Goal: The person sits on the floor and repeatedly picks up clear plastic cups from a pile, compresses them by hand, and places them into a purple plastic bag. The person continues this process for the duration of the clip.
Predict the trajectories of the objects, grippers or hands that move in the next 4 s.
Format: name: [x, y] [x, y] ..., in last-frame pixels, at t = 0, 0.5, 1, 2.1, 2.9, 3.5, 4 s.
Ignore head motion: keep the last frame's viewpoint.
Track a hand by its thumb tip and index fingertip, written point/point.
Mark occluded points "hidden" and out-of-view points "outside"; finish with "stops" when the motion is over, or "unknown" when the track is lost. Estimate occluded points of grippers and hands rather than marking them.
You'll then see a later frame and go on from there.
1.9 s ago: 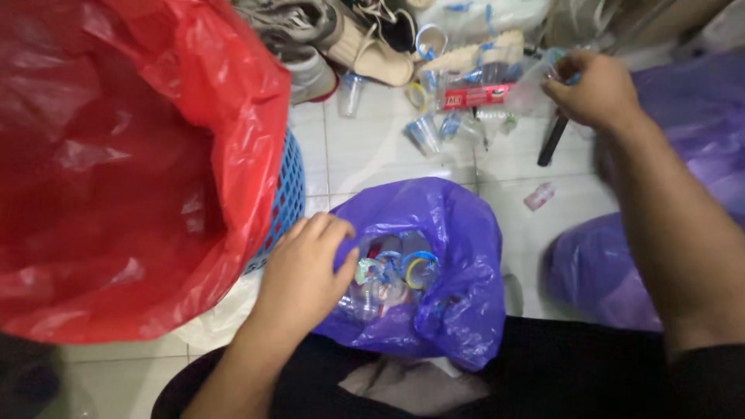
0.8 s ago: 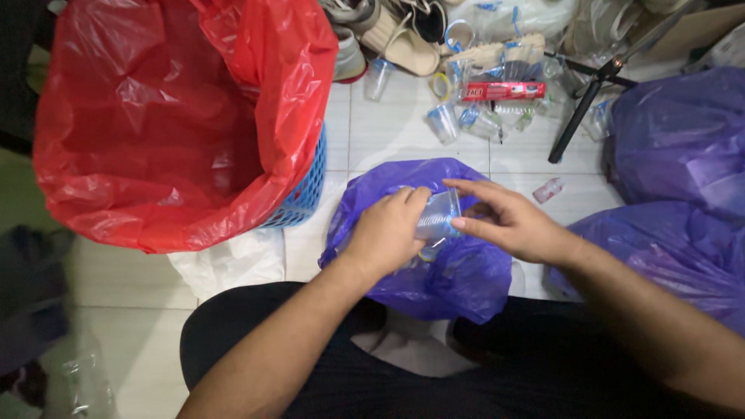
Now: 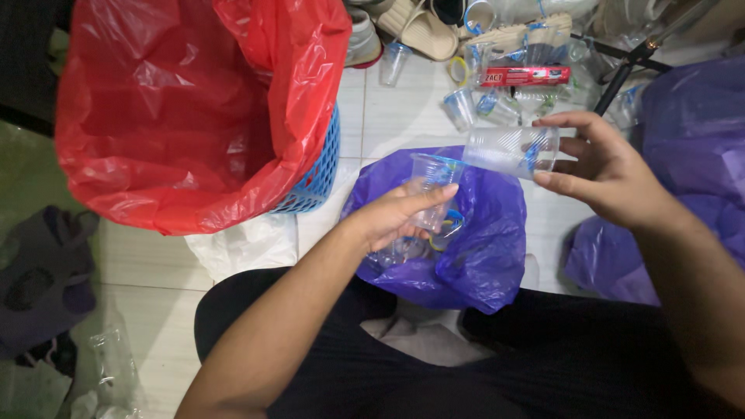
open purple plastic bag: [440, 230] [440, 230] [440, 230] [436, 215] [448, 179] [440, 182] [434, 164]
clear ribbed plastic cup: [432, 190] [425, 220] hidden hidden hidden hidden hidden
clear cup with blue label: [512, 151] [506, 158] [470, 200] [415, 207] hidden hidden hidden
clear cup with thick blue rim: hidden hidden hidden hidden [534, 26] [523, 34] outside
left hand: [452, 190]/[450, 197] [423, 243]/[410, 206] [433, 225]/[438, 190] [368, 193]/[376, 183] [376, 204]/[385, 188] [375, 234]/[376, 213] [357, 177]/[364, 167]
right hand: [544, 182]/[542, 128] [537, 186]/[532, 132] [490, 227]/[479, 180] [423, 212]/[434, 190] [568, 39]/[586, 6] [539, 45]/[544, 18] [558, 29]/[568, 22]

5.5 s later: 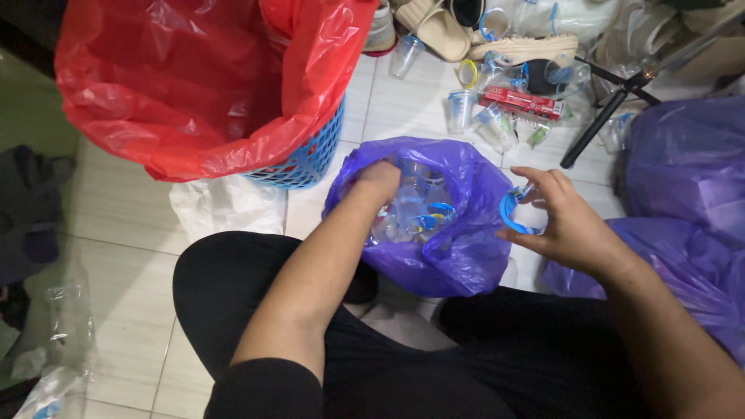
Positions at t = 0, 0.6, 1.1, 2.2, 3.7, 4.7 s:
open purple plastic bag: [425, 218] [425, 218] [425, 218] [425, 218] [425, 218] [443, 226]
clear cup with thick blue rim: [523, 209] [530, 212] [537, 208] [513, 223] hidden hidden
clear cup with blue label: hidden hidden [414, 182] [464, 184] [441, 165] [487, 236]
left hand: [385, 195]/[387, 184] [385, 206]/[394, 176] [406, 202]/[408, 167] [473, 217]/[471, 165] [452, 174]/[437, 127] [491, 257]/[492, 218]
right hand: [503, 239]/[511, 168] [506, 240]/[518, 167] [512, 239]/[533, 161] [496, 258]/[517, 193] [464, 275]/[462, 205] [554, 269]/[545, 263]

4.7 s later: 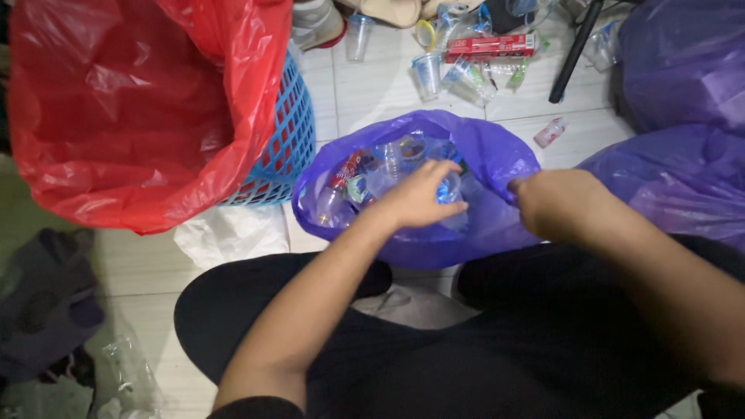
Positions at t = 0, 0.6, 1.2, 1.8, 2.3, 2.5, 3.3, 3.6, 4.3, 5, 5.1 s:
open purple plastic bag: [417, 190] [428, 171] [434, 164] [443, 188] [448, 183] [448, 178] [395, 204] stops
clear cup with blue rim: [359, 36] [359, 36] [359, 36] [359, 22] [357, 49] [362, 71] [385, 35] [317, 130] [345, 144] [360, 162] [363, 167]
left hand: [464, 210]/[458, 169] [496, 214]/[508, 187] [469, 121]/[476, 103] [365, 36]/[368, 18] [353, 51]/[353, 30] [361, 66]/[361, 53] [397, 70]/[369, 50] [335, 145]/[308, 123] [362, 178]/[334, 101] [375, 190]/[373, 136] [379, 195]/[376, 142]
right hand: [531, 204]/[524, 199] [520, 232]/[510, 217] [529, 220]/[514, 208] [548, 265]/[529, 257] [546, 261]/[536, 253] [545, 257]/[540, 249] [452, 183]/[458, 149] [408, 198]/[392, 173] [395, 198]/[397, 189] [456, 123]/[446, 115] [444, 130]/[433, 117]

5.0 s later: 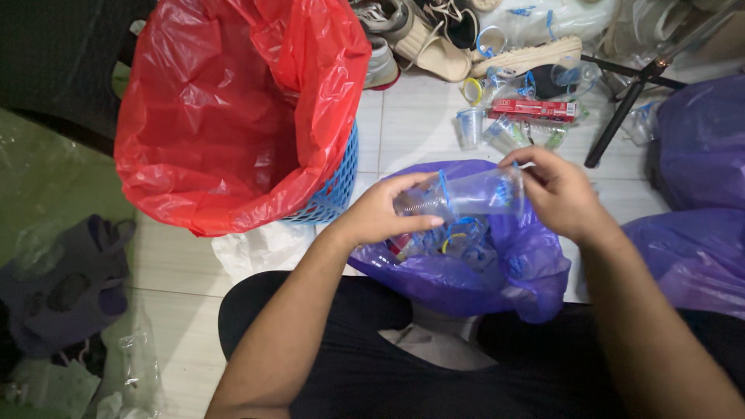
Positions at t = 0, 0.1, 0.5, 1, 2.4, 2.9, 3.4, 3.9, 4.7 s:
open purple plastic bag: [463, 244] [463, 244] [463, 244] [463, 244] [470, 236] [471, 227] [462, 230] [470, 237] [469, 234]
clear cup with blue rim: [424, 199] [427, 205] [431, 196] [432, 200] [479, 240] [493, 247] [508, 254] [522, 260] hidden
clear cup with blue label: [487, 192] [479, 197] [470, 181] [450, 193] [491, 243] [504, 246] [518, 249] [531, 253] hidden
left hand: [435, 226]/[435, 178] [440, 231]/[438, 183] [445, 210]/[444, 184] [447, 214]/[446, 193] [484, 260]/[469, 225] [537, 234]/[514, 235] [528, 242]/[514, 235] [527, 175]/[539, 159] [472, 127]/[467, 99]
right hand: [512, 176]/[503, 168] [500, 181]/[491, 169] [496, 182]/[485, 142] [467, 205]/[456, 163] [578, 236]/[570, 217] [567, 245]/[563, 236] [562, 253]/[558, 251] [569, 263]/[562, 260] [558, 289]/[545, 281]

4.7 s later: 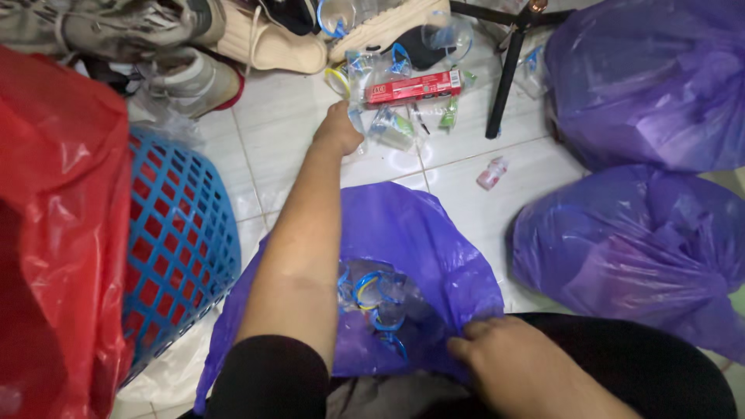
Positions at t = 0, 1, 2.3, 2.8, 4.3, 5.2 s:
open purple plastic bag: [378, 285] [380, 293] [380, 293] [380, 293] [358, 314] [375, 299]
clear cup with blue rim: [355, 123] [390, 194] [299, 320] [384, 342] hidden hidden
clear ribbed plastic cup: hidden [411, 199] [409, 295] [399, 333] hidden hidden
left hand: [358, 134]/[344, 98] [366, 212]/[356, 202] [276, 331]/[259, 275] [386, 377]/[382, 322] [208, 334]/[213, 308] [230, 336]/[228, 311]
right hand: [475, 371]/[461, 358] [440, 324]/[452, 251] [418, 320]/[415, 268] [410, 353]/[398, 306] [294, 265]/[300, 249] [381, 340]/[350, 313]

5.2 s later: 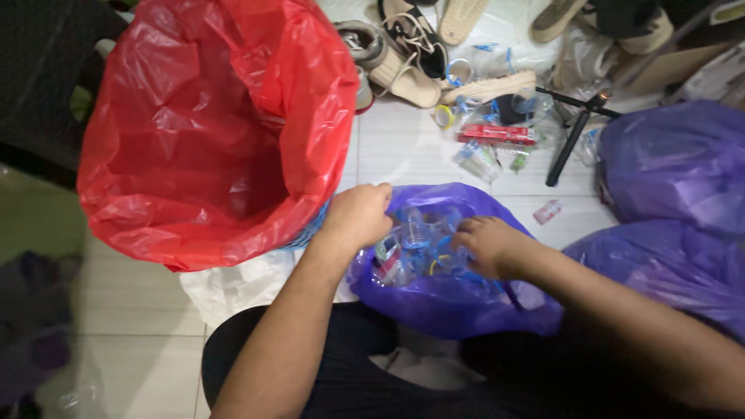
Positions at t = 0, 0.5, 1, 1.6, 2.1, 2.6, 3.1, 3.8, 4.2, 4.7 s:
clear cup with blue rim: [475, 158] [475, 158] [475, 158] [475, 158] [472, 158] [485, 159] [535, 175] [479, 210] [458, 221] [455, 189]
clear cup with green label: [483, 165] [483, 165] [483, 165] [483, 165] [478, 163] [493, 163] [558, 181] [512, 215] [543, 198] [475, 274]
left hand: [383, 218]/[384, 204] [393, 233]/[392, 223] [437, 212]/[420, 205] [479, 170]/[480, 151] [466, 177]/[470, 165] [480, 165]/[484, 162] [515, 185]/[501, 166] [478, 223]/[474, 187] [443, 211]/[442, 197] [450, 185]/[440, 164]
right hand: [471, 266]/[449, 244] [553, 250]/[533, 242] [551, 262]/[530, 248] [564, 273]/[549, 253] [559, 300]/[536, 269] [561, 277]/[541, 252] [584, 192]/[591, 163] [531, 220]/[520, 197] [561, 207]/[555, 182] [497, 287]/[482, 255]

